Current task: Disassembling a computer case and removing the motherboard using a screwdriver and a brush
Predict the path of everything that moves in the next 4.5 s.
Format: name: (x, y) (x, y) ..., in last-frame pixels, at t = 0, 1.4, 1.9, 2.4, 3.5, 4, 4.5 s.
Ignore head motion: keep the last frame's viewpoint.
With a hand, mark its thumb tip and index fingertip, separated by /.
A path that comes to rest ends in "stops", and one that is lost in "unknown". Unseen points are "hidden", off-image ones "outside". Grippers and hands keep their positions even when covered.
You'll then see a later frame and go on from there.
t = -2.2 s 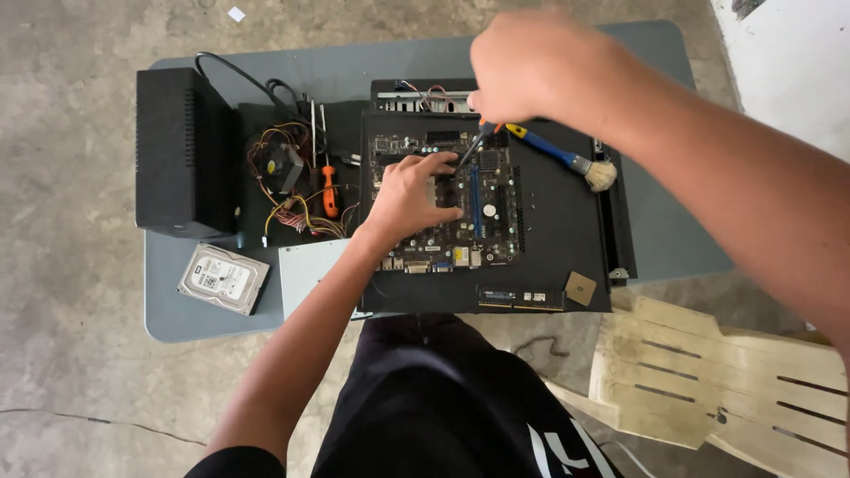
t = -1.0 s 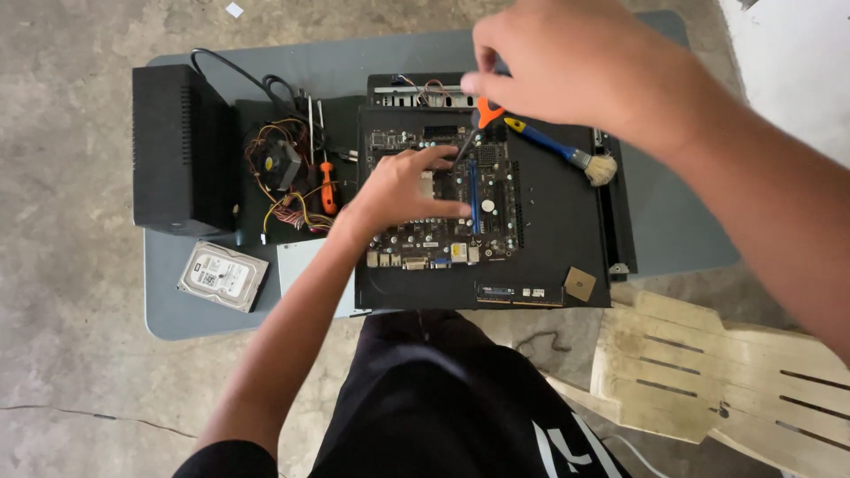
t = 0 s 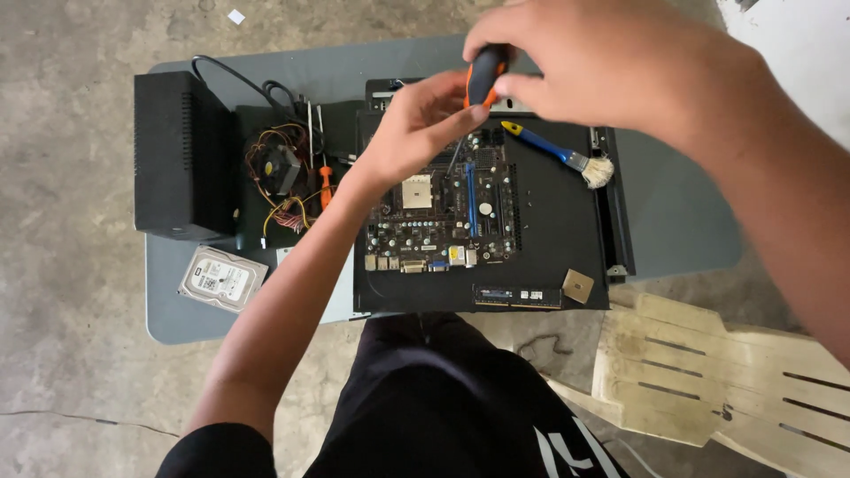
large orange and black screwdriver: (478, 96) (485, 104) (482, 107) (482, 108) (489, 118) (517, 170) (512, 169)
left hand: (488, 114)/(496, 83) (488, 113)/(476, 88) (493, 122)/(476, 103) (484, 123)/(484, 102) (449, 218)/(448, 164) stops
right hand: (496, 93)/(480, 59) (470, 68)/(569, 93) (459, 78)/(531, 73) (472, 83)/(542, 84) (517, 114)/(510, 108) (541, 162)/(544, 160) (538, 165)/(536, 155)

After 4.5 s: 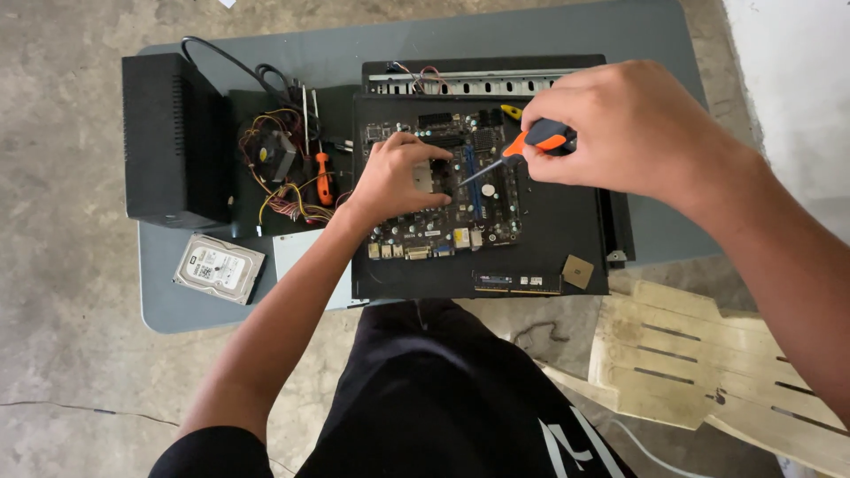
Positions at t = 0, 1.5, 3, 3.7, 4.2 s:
large orange and black screwdriver: (514, 151) (502, 143) (497, 141) (491, 137) (501, 121)
left hand: (447, 205)/(449, 156) (453, 198)/(456, 183) (513, 152)/(505, 105) (500, 148)/(498, 100) (491, 139)/(498, 128)
right hand: (541, 147)/(538, 136) (494, 132)/(525, 130) (483, 106)/(543, 106) (481, 108)/(552, 104) (486, 109)/(536, 104)

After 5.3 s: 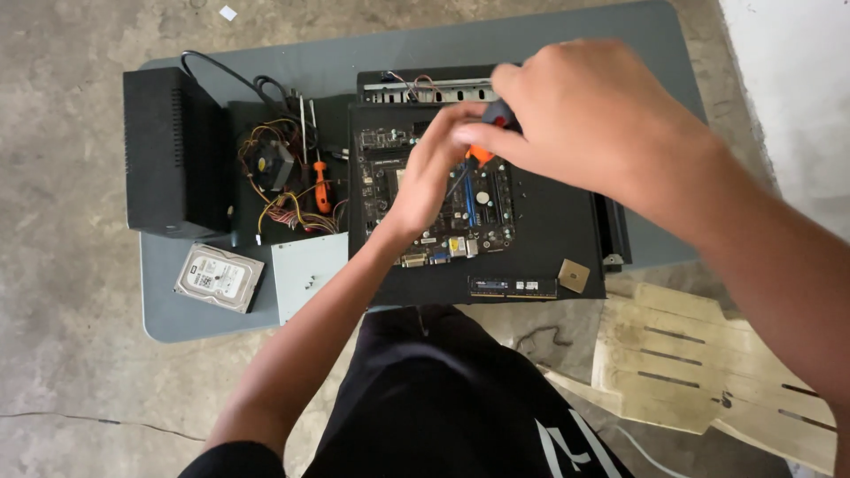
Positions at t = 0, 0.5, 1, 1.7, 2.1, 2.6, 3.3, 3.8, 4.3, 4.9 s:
large orange and black screwdriver: (481, 150) (477, 141) (552, 121) (571, 182) (578, 189) stops
black RAM stick: (513, 287) (513, 287) (513, 287) (513, 287) (517, 283) (457, 138) (401, 134) (402, 136) (403, 141) (412, 141)
left hand: (460, 129)/(486, 118) (477, 184)/(471, 136) (466, 203)/(468, 168) (427, 180)/(418, 157) (361, 188)/(356, 175) (353, 141)/(343, 137) (350, 139)/(357, 141) (350, 143)/(357, 141) (367, 137)/(363, 141) (368, 138)/(365, 142)
right hand: (466, 134)/(533, 121) (488, 129)/(490, 109) (595, 116)/(589, 77) (577, 221)/(598, 199) (534, 286)/(535, 273) (475, 156)/(467, 141) (421, 126)/(407, 121) (421, 127)/(409, 121) (422, 136)/(411, 131) (458, 131)/(459, 123)

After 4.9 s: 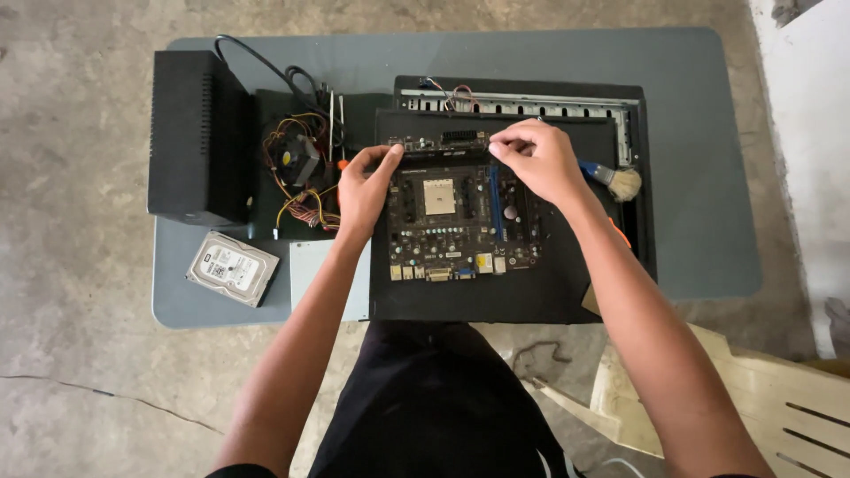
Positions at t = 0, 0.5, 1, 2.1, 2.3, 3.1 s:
left hand: (401, 148)/(396, 151) (401, 150)/(396, 153) (400, 153)/(396, 156) (398, 152)/(389, 150) (397, 146)/(373, 145) (412, 151)/(390, 150)

